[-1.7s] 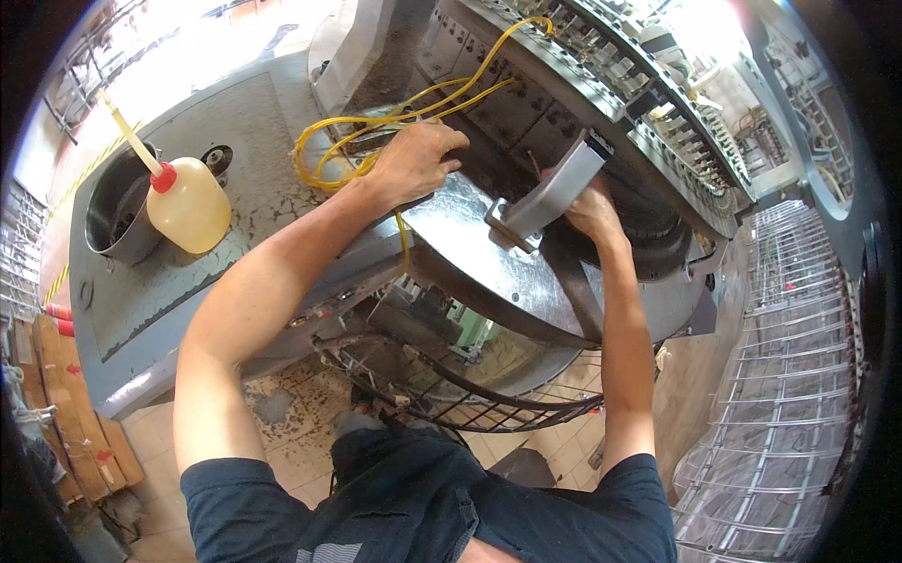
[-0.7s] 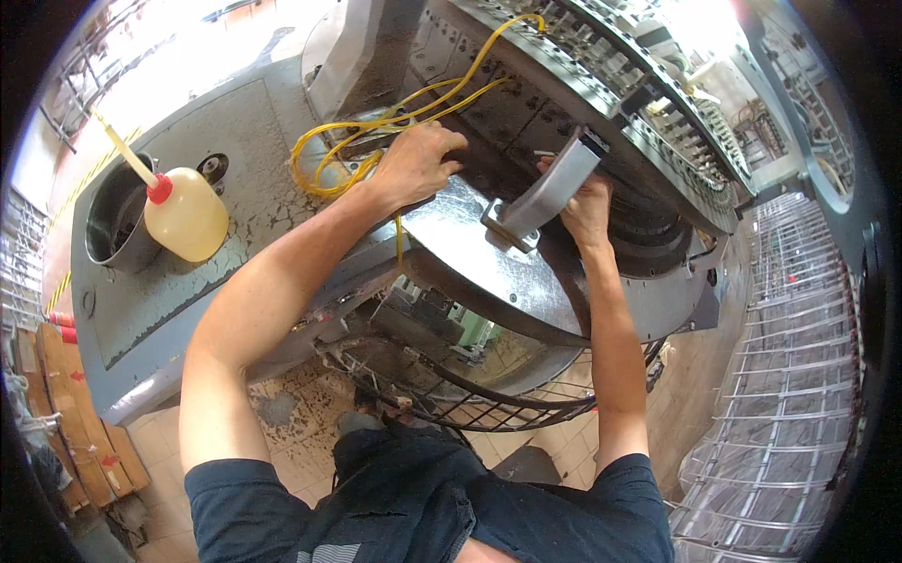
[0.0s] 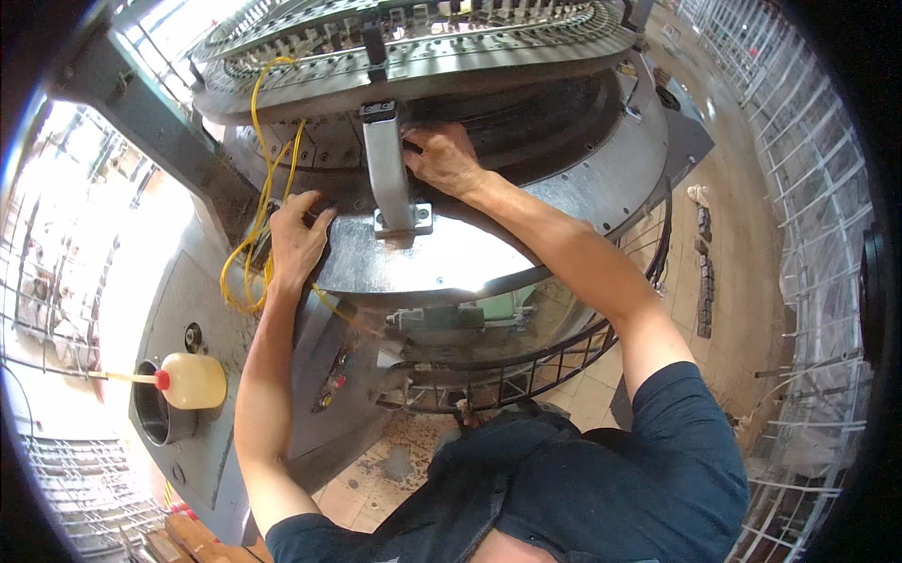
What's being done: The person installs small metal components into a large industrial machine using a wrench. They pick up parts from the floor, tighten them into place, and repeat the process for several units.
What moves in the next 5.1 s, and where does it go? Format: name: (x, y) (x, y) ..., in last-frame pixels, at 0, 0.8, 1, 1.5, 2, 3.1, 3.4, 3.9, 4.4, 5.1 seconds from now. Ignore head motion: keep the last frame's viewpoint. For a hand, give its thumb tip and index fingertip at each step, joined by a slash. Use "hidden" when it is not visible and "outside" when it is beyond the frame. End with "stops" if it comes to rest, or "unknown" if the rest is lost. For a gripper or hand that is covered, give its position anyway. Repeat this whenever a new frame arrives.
left hand: (330, 212)/(320, 195) (326, 211)/(317, 198) (325, 212)/(317, 198) (327, 213)/(317, 198) (323, 214)/(316, 199) (328, 202)/(299, 163) (333, 201)/(312, 168) (329, 203)/(314, 176) (324, 204)/(311, 180) (323, 210)/(315, 194)
right hand: (395, 151)/(391, 139) (388, 162)/(390, 145) (391, 157)/(390, 142) (389, 159)/(382, 142) (388, 156)/(381, 142) (409, 158)/(405, 135) (424, 148)/(417, 138) (411, 151)/(403, 138) (407, 148)/(403, 138) (403, 148)/(402, 135)

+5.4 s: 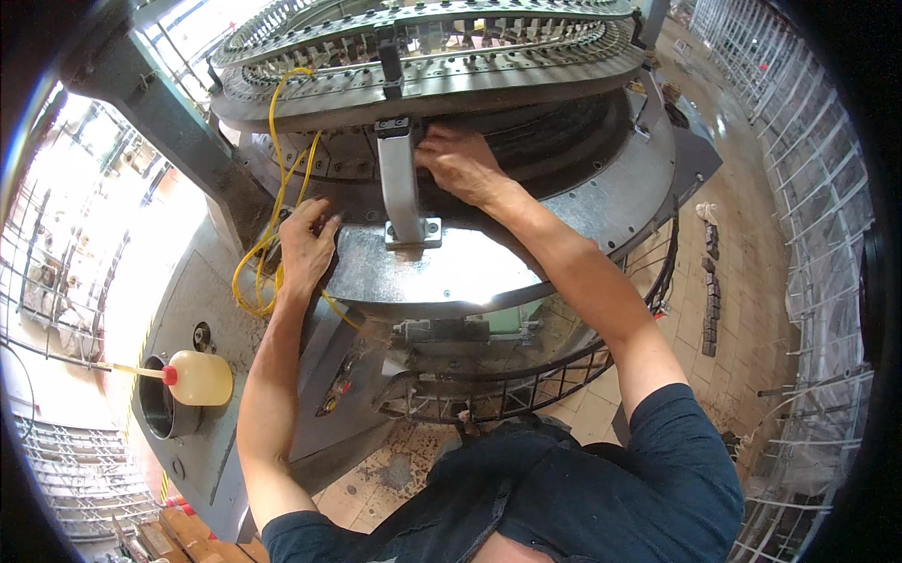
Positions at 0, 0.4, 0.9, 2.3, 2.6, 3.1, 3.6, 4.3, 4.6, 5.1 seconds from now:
L-shaped hex wrench: hidden hidden hidden (409, 151) (405, 156) hidden hidden hidden hidden (500, 200)
left hand: (336, 219)/(327, 205) (339, 218)/(330, 202) (347, 210)/(338, 194) (351, 208)/(343, 190) (351, 208)/(343, 189) (351, 209)/(342, 192) (343, 214)/(336, 197) (345, 213)/(338, 197) (341, 212)/(332, 193) (308, 324)/(293, 306)
right hand: (426, 166)/(418, 162) (419, 163)/(417, 161) (419, 161)/(426, 142) (401, 158)/(405, 149) (399, 156)/(403, 145) (440, 151)/(436, 142) (423, 160)/(429, 158) (430, 156)/(422, 145) (453, 185)/(448, 179) (640, 298)/(654, 294)

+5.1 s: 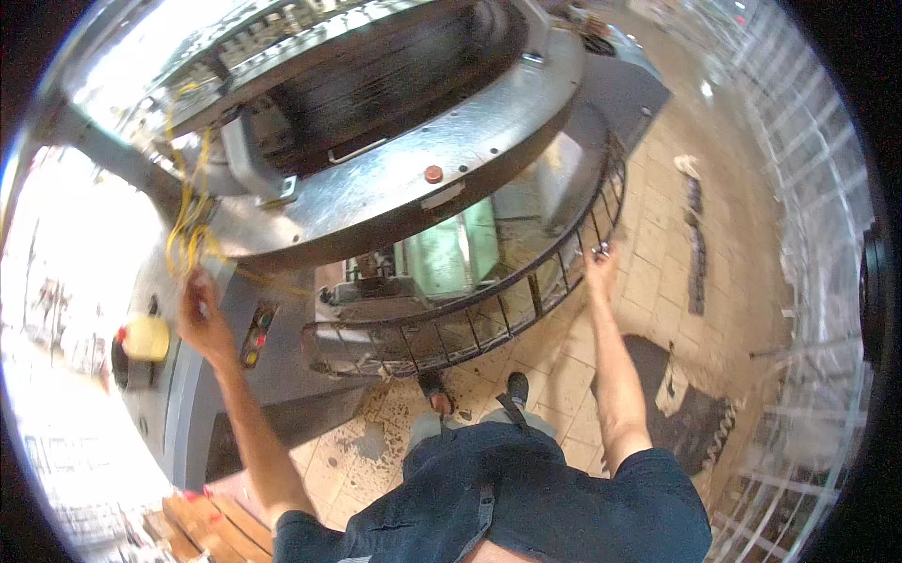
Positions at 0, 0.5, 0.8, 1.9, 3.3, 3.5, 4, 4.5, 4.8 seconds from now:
air blow gun with hose: (600, 253) (602, 248) (602, 245) (342, 141) (681, 414) (706, 384) (715, 331) (703, 330) (698, 333)
left hand: (213, 282)/(200, 268) (415, 446)/(406, 439) (422, 473)/(415, 470) (420, 477)/(418, 474) (633, 286)/(628, 277) (660, 276)/(656, 268) (693, 298)/(697, 289) (686, 318)/(699, 308) (682, 321)/(691, 304)
right hand: (581, 243)/(602, 240) (594, 247)/(600, 246) (591, 239)/(582, 236) (342, 151)/(376, 161) (677, 395)/(680, 409) (702, 375)/(698, 387) (714, 321)/(710, 327) (702, 324)/(699, 326) (694, 326)/(692, 330)

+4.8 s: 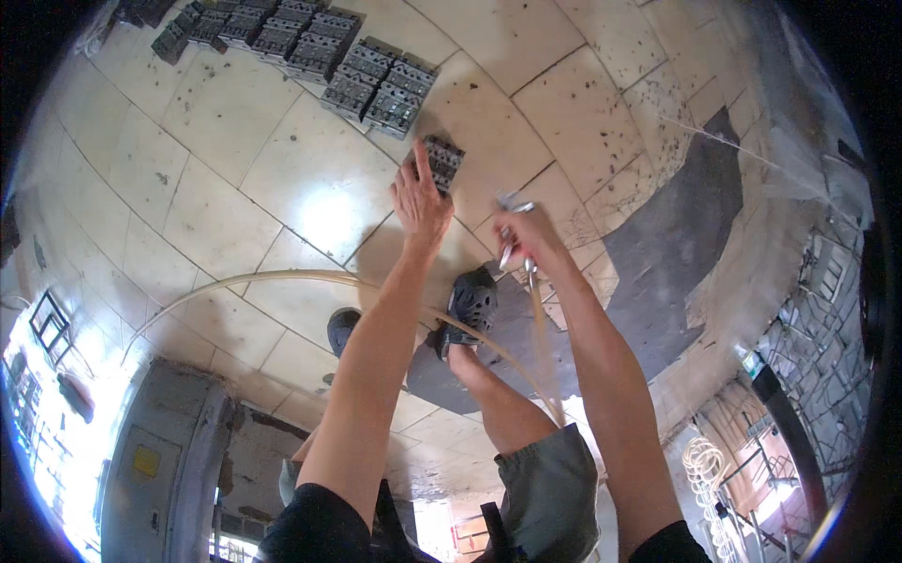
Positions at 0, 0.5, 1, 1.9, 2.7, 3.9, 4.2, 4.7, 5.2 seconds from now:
air blow gun with hose: (514, 218) (440, 300) outside outside outside outside outside outside outside
metal cam block: (438, 163) (361, 228) (189, 499) outside outside outside stops
left hand: (450, 185)/(416, 135) (374, 242)/(326, 222) (208, 533)/(193, 476) outside outside outside outside outside outside
right hand: (487, 211)/(494, 232) (429, 304)/(447, 322) outside outside outside outside outside outside outside

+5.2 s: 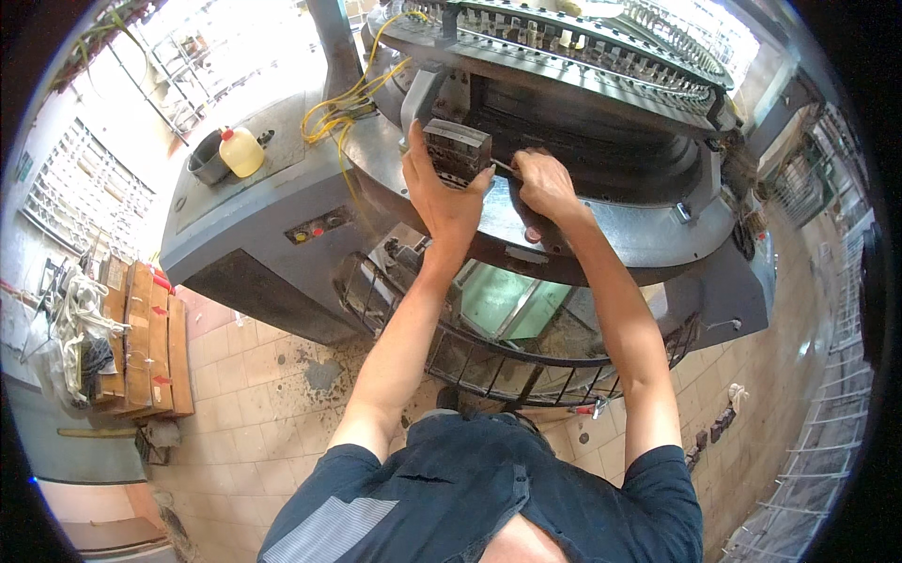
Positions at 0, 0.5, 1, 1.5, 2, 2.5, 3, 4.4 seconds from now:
L-shaped hex wrench: (505, 166) (539, 143) (506, 143) (503, 138) (501, 142) (517, 142) (517, 143) (508, 146)
left hand: (490, 175)/(412, 124) (478, 182)/(437, 120) (478, 178)/(441, 126) (471, 176)/(435, 131) (485, 183)/(434, 125) (494, 187)/(439, 123) (495, 187)/(443, 122) (481, 181)/(448, 122)
right hand: (522, 175)/(520, 165) (533, 157)/(541, 135) (503, 140)/(516, 125) (500, 135)/(513, 123) (525, 133)/(515, 132) (530, 126)/(516, 135) (531, 139)/(527, 150) (523, 169)/(526, 148)

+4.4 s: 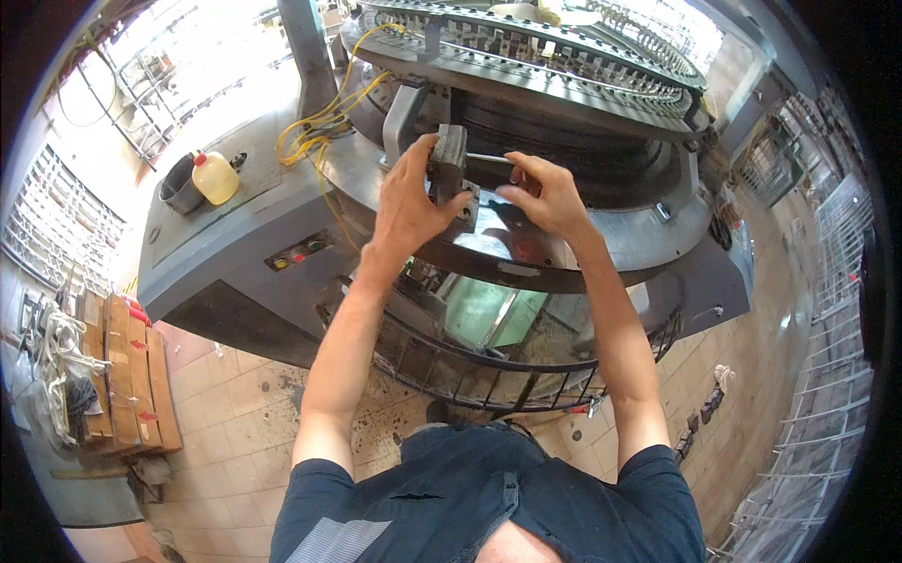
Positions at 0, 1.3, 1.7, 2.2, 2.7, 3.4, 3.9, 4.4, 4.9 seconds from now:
L-shaped hex wrench: (490, 158) hidden (541, 184) stops
metal cam block: (450, 165) (478, 149) (464, 132) (472, 119) (453, 125) (467, 115) (463, 120) (441, 122) (446, 114)
left hand: (466, 195)/(432, 136) (484, 153)/(459, 105) (474, 132)/(450, 98) (499, 138)/(437, 107) (484, 144)/(427, 110) (482, 126)/(433, 95) (483, 127)/(427, 94) (457, 116)/(422, 86) (469, 119)/(428, 91)
right hand: (506, 180)/(508, 158) (506, 197)/(515, 178) (481, 180)/(485, 172) (480, 174)/(481, 167) (470, 191)/(474, 185) (475, 156)/(478, 154) (563, 176)/(565, 171) (749, 251)/(753, 249) (747, 243)/(751, 252)

